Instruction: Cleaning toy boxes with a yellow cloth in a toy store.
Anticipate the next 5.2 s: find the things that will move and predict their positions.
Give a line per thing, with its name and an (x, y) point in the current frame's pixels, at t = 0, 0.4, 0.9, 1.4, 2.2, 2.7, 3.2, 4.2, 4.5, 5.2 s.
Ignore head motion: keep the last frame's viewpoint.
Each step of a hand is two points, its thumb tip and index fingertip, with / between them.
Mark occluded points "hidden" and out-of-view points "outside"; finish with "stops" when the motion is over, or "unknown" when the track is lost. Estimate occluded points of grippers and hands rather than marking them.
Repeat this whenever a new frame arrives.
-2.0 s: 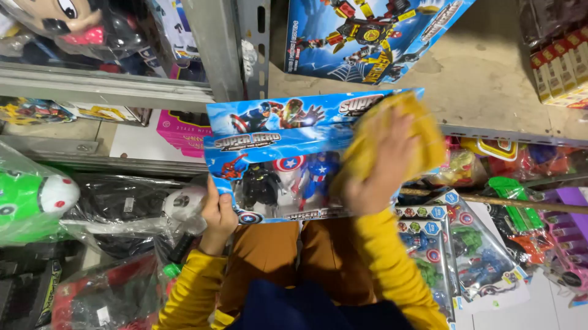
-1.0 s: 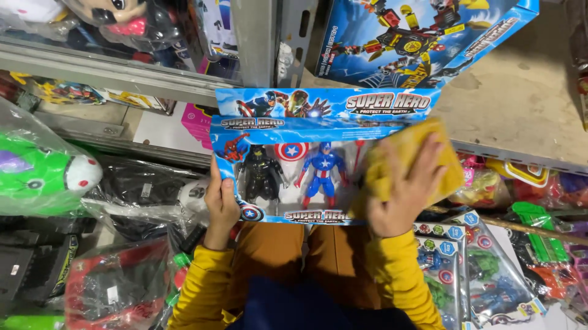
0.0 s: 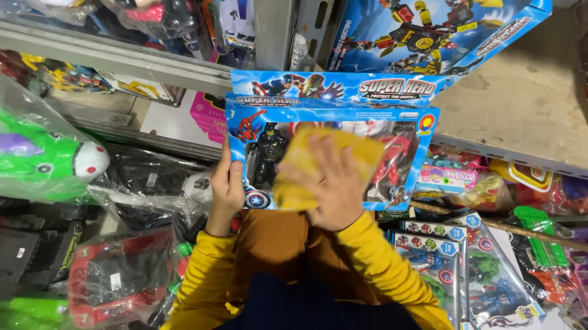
yellow cloth: (326, 167) (304, 159) (272, 161) (296, 194) (333, 184) (361, 203) (420, 142) (288, 154) (385, 169) (390, 158)
blue Super Hero action figure box: (329, 147) (340, 149) (342, 151) (339, 152) (330, 151) stops
left hand: (235, 162)/(226, 135) (221, 178)/(236, 131) (217, 191)/(237, 136) (201, 181)/(240, 133) (248, 170)/(229, 137) (251, 171)/(228, 140) (249, 169)/(229, 138) (229, 169)/(230, 141) (243, 172)/(232, 143) (233, 168)/(230, 142)
right hand: (304, 195)/(279, 170) (291, 203)/(250, 171) (278, 195)/(234, 170) (285, 228)/(251, 194) (298, 214)/(279, 185) (340, 218)/(339, 187) (367, 166)/(377, 120) (269, 183)/(254, 136) (328, 193)/(335, 154) (335, 174)/(349, 135)

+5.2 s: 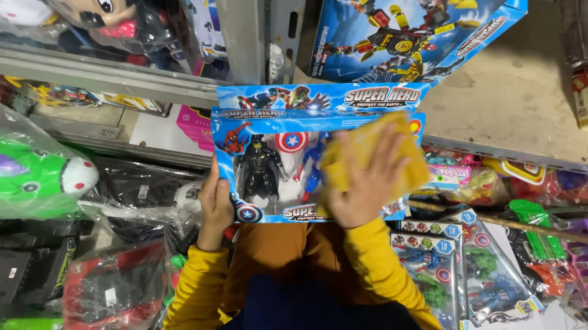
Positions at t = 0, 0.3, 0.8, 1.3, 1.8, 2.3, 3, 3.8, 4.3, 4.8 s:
yellow cloth: (375, 160) (298, 151) (356, 163) (394, 190) (341, 205) (397, 198) (411, 169) (271, 174) (374, 194) (345, 204)
left hand: (222, 178)/(218, 152) (198, 204)/(222, 144) (241, 181)/(219, 149) (238, 180)/(220, 149) (237, 179)/(220, 149) (236, 178)/(218, 149) (237, 184)/(221, 154) (197, 200)/(231, 145) (242, 185)/(220, 152) (244, 184)/(222, 151)
right hand: (322, 179)/(333, 140) (268, 186)/(248, 141) (332, 178)/(329, 142) (346, 206)/(353, 170) (313, 227)/(310, 196) (354, 215)/(362, 180) (362, 182)/(371, 144) (253, 208)/(221, 168) (322, 215)/(328, 179) (313, 231)/(311, 197)

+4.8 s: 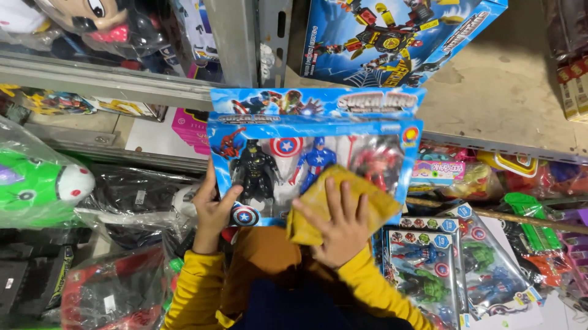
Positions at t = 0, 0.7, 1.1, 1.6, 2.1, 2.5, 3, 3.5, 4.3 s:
yellow cloth: (340, 204) (389, 188) (441, 199) (487, 154) (473, 138) (457, 168) (444, 160) (396, 211) (386, 211)
blue Super Hero action figure box: (312, 160) (306, 159) (328, 162) (349, 147) (353, 137) (359, 141) (344, 132) (337, 132) (337, 128)
left hand: (238, 187)/(216, 155) (231, 185)/(209, 156) (242, 177)/(214, 147) (271, 217)/(263, 182) (282, 218)/(278, 194) (291, 228)/(287, 203) (284, 222)/(284, 210) (283, 223)/(279, 208) (282, 218)/(280, 206)
right hand: (309, 231)/(306, 197) (371, 204)/(379, 173) (418, 207)/(434, 179) (453, 157)/(485, 138) (435, 136)/(478, 108) (418, 167)/(466, 128) (408, 161)/(442, 124) (375, 214)/(400, 173) (369, 216)/(396, 179)

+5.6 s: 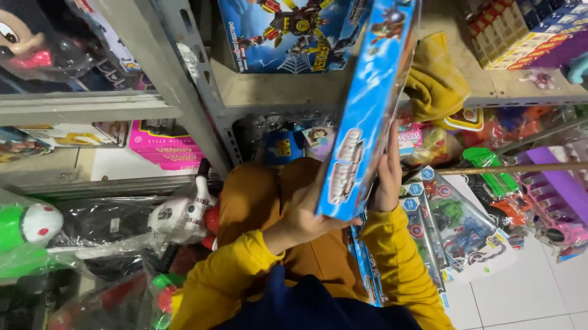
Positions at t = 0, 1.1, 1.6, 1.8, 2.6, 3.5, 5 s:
blue Super Hero action figure box: (372, 105) (387, 6) (391, 2) (393, 6) (365, 55) stops
blue Super Hero action figure box: hidden hidden hidden hidden hidden (355, 265) (402, 249)
left hand: (359, 223)/(331, 160) (357, 56)/(354, 31) (361, 60)/(351, 25) (362, 63)/(352, 30) (395, 196)/(402, 186) (362, 200)/(360, 204) (377, 186)/(381, 187)
right hand: (381, 155)/(396, 121) (378, 33)/(365, 24) (379, 28)/(372, 11) (378, 30)/(376, 12) (442, 221)/(414, 195) (383, 299)/(385, 306) (431, 305)/(435, 304)

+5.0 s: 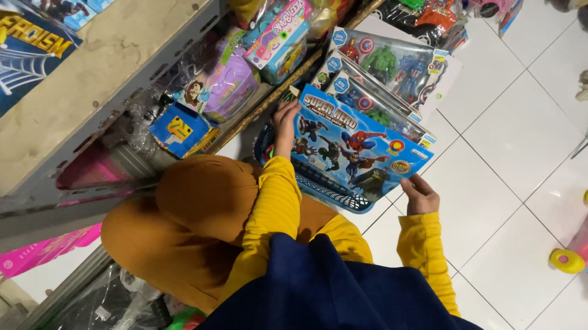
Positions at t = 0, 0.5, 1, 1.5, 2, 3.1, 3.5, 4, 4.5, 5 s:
yellow cloth: (250, 7) (250, 7) (250, 7) outside (127, 190) (190, 224) (99, 226) outside outside outside
blue Super Hero action figure box: (354, 148) (405, 127) (144, 181) (104, 225) (128, 220) (105, 234) (115, 225) (102, 238) (101, 243) (94, 254)
left hand: (293, 102)/(298, 99) (301, 94)/(292, 69) (56, 264)/outside (42, 318)/outside (75, 304)/outside (47, 318)/outside outside outside outside outside
right hand: (404, 181)/(407, 174) (480, 159)/(502, 144) (296, 107)/(292, 75) outside (125, 252)/(65, 227) (180, 280)/(144, 255) (104, 285)/(28, 276) (5, 319)/outside outside outside

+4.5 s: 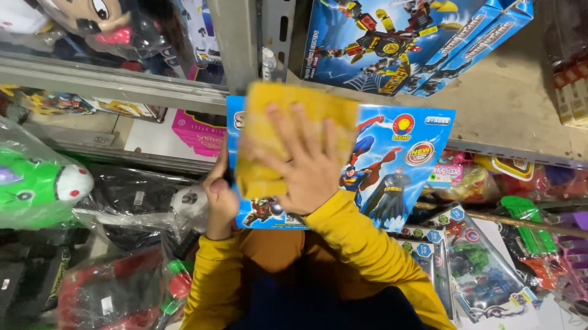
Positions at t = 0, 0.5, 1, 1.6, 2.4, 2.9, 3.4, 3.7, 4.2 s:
yellow cloth: (294, 138) (271, 162) (317, 175) (315, 187) (346, 198) (374, 183) (412, 120) (408, 115) (414, 134)
blue Super Hero action figure box: (335, 165) (333, 166) (334, 163) (323, 159) (329, 161) (323, 160) (315, 161) (303, 159) (304, 158)
left hand: (217, 185)/(224, 137) (207, 186)/(230, 134) (201, 172)/(228, 134) (229, 159)/(220, 133) (238, 161)/(224, 133) (235, 160)/(222, 133) (227, 163)/(214, 135) (214, 163)/(202, 136) (214, 160)/(202, 132)
right hand: (269, 179)/(252, 141) (253, 193)/(223, 165) (278, 206)/(277, 165) (283, 218)/(270, 187) (305, 230)/(307, 192) (331, 202)/(334, 169) (364, 149)/(372, 100) (363, 134)/(370, 91) (391, 158)/(423, 128)

